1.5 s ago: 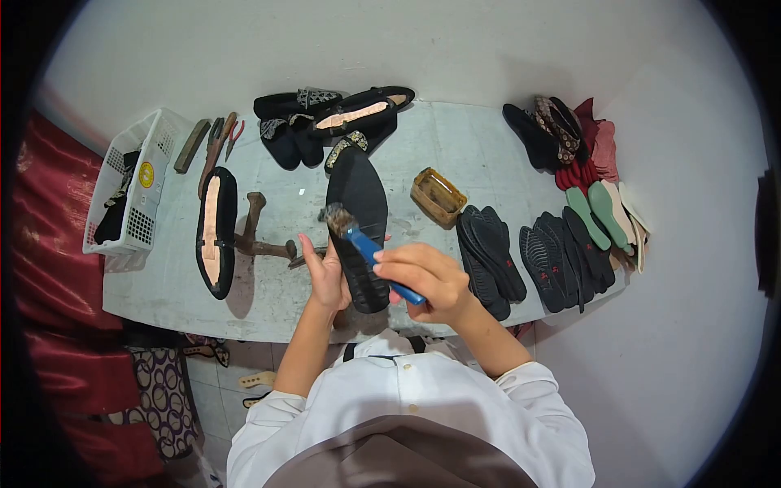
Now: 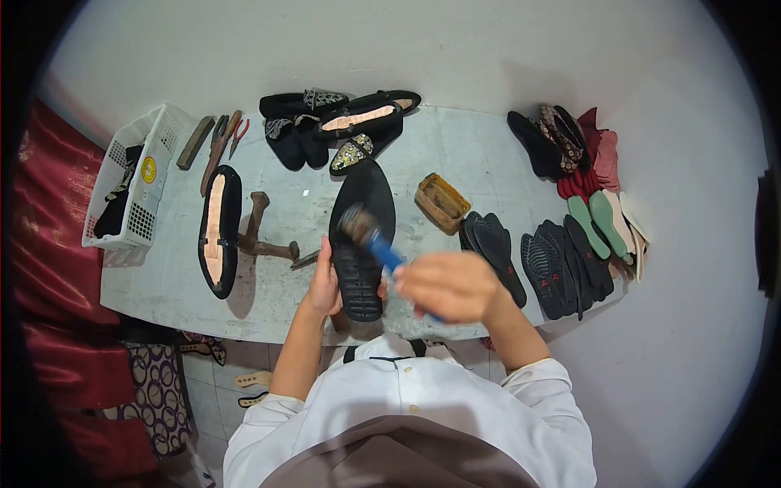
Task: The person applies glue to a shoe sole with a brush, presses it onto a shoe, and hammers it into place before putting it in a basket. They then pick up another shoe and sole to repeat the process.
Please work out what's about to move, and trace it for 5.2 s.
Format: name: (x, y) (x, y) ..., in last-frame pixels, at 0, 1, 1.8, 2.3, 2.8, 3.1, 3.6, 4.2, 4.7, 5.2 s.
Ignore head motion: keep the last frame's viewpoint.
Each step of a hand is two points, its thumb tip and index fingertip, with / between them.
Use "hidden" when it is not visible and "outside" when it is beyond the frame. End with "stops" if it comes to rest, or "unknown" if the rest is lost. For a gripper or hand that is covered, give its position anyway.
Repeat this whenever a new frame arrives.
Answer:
blue-handled glue brush: (387, 256) (404, 238) (424, 256) (424, 252) (400, 272) (416, 244) (406, 240) (470, 192) (462, 203) (412, 222)
left hand: (314, 234)/(374, 238) (319, 236)/(381, 243) (321, 234)/(383, 242) (320, 235)/(382, 242) (311, 230)/(332, 204) (318, 230)/(379, 238) (319, 229)/(379, 238) (305, 233)/(366, 243) (312, 235)/(373, 246) (320, 237)/(378, 245)
right hand: (412, 297)/(405, 284) (428, 276)/(417, 255) (445, 277)/(440, 259) (438, 273)/(437, 254) (430, 299)/(413, 280) (432, 268)/(433, 250) (422, 278)/(416, 262) (488, 200)/(481, 187) (471, 212)/(468, 200) (424, 258)/(426, 234)

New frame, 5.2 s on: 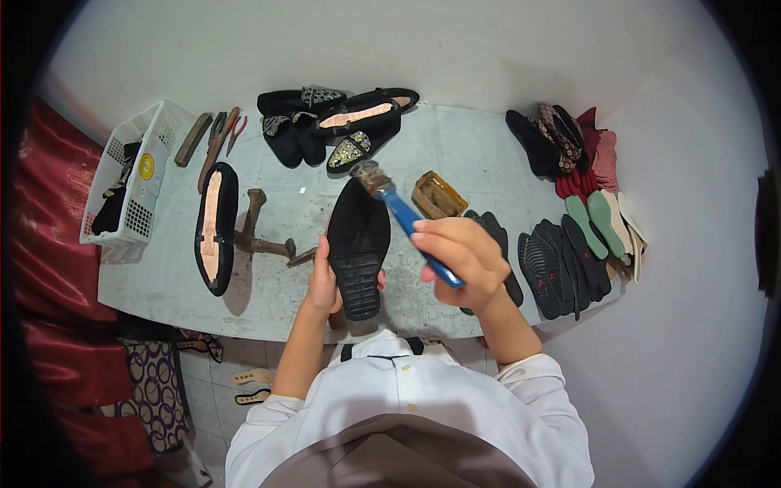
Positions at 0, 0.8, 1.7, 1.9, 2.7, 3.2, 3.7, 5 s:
black rubber shoe sole: (358, 244) (351, 245) (356, 246) (357, 244) (345, 232) (342, 221) (343, 228) (345, 230)
blue-handled glue brush: (406, 221) (389, 229) (405, 250) (402, 229) (380, 243) (369, 269) (395, 260) (395, 255)
left hand: (316, 234)/(373, 243) (310, 233)/(366, 239) (318, 234)/(367, 236) (315, 231)/(373, 241) (308, 220)/(342, 201) (301, 217)/(355, 220) (301, 222)/(359, 221) (303, 219)/(363, 225)
right hand: (418, 257)/(421, 233) (415, 266)/(404, 247) (417, 274)/(416, 253) (422, 268)/(416, 243) (399, 286)/(392, 265) (397, 300)/(384, 283) (416, 281)/(407, 262) (419, 280)/(405, 261)

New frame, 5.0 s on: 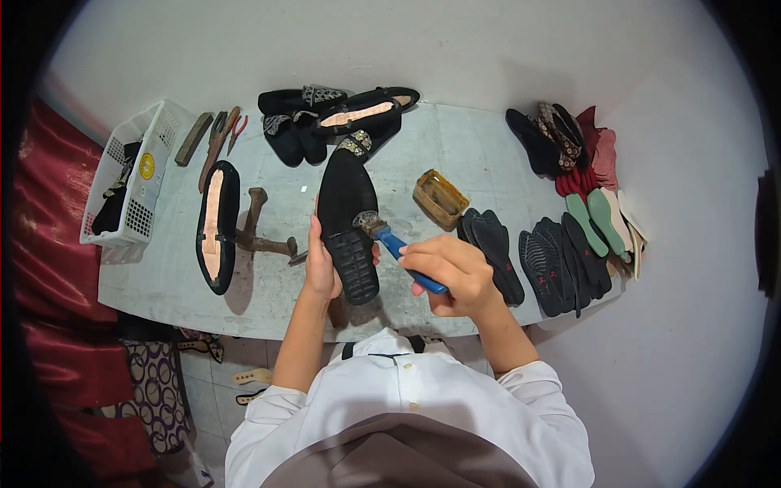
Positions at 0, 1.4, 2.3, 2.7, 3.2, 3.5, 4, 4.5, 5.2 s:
blue-handled glue brush: (399, 250) (418, 221) (407, 250) (398, 256) (384, 278) (373, 260) (380, 255) (387, 242) (386, 251)
left hand: (306, 216)/(365, 222) (312, 217)/(373, 227) (303, 210)/(363, 217) (298, 209)/(352, 203) (312, 218)/(362, 210) (314, 220)/(365, 212) (312, 221)/(357, 212) (312, 223)/(352, 208) (302, 214)/(358, 203)
right hand: (423, 275)/(409, 256) (429, 249)/(433, 227) (424, 269)/(417, 250) (424, 283)/(409, 266) (412, 300)/(391, 282) (405, 290)/(389, 273) (403, 280)/(392, 261) (406, 276)/(397, 256) (386, 264)/(401, 245)

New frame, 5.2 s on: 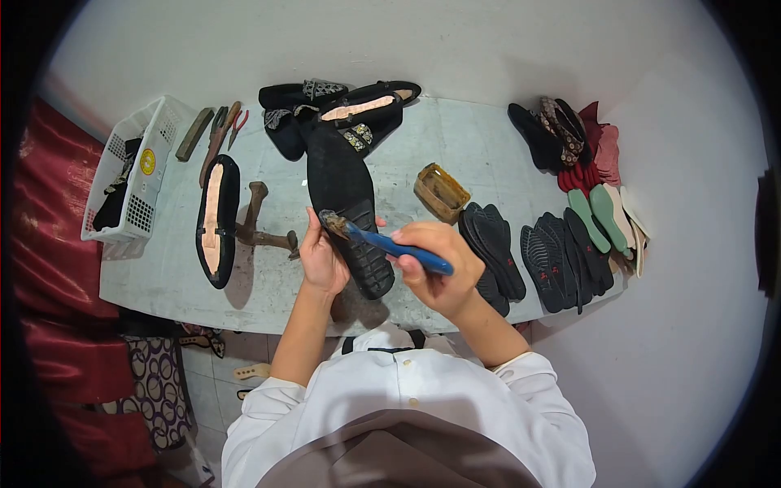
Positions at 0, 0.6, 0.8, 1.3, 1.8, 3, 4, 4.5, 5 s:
black rubber shoe sole: (347, 207) (344, 206) (341, 204) (330, 199) (324, 197) (330, 206) (336, 196) (330, 191) (325, 189)
blue-handled glue brush: (383, 243) (373, 256) (383, 256) (384, 265) (381, 270) (428, 248) (389, 264) stops
left hand: (300, 206)/(356, 195) (302, 202)/(361, 197) (299, 204)/(357, 197) (289, 199)/(347, 188) (283, 196)/(340, 183) (287, 194)/(328, 172) (300, 200)/(351, 184) (293, 198)/(344, 180) (291, 198)/(339, 177)
right hand: (384, 255)/(399, 236) (378, 263)/(383, 251) (383, 260)/(391, 246) (383, 264)/(393, 255) (377, 271)/(386, 260) (446, 241)/(445, 238) (388, 266)/(398, 257) (397, 264)/(404, 255) (397, 264)/(404, 256)

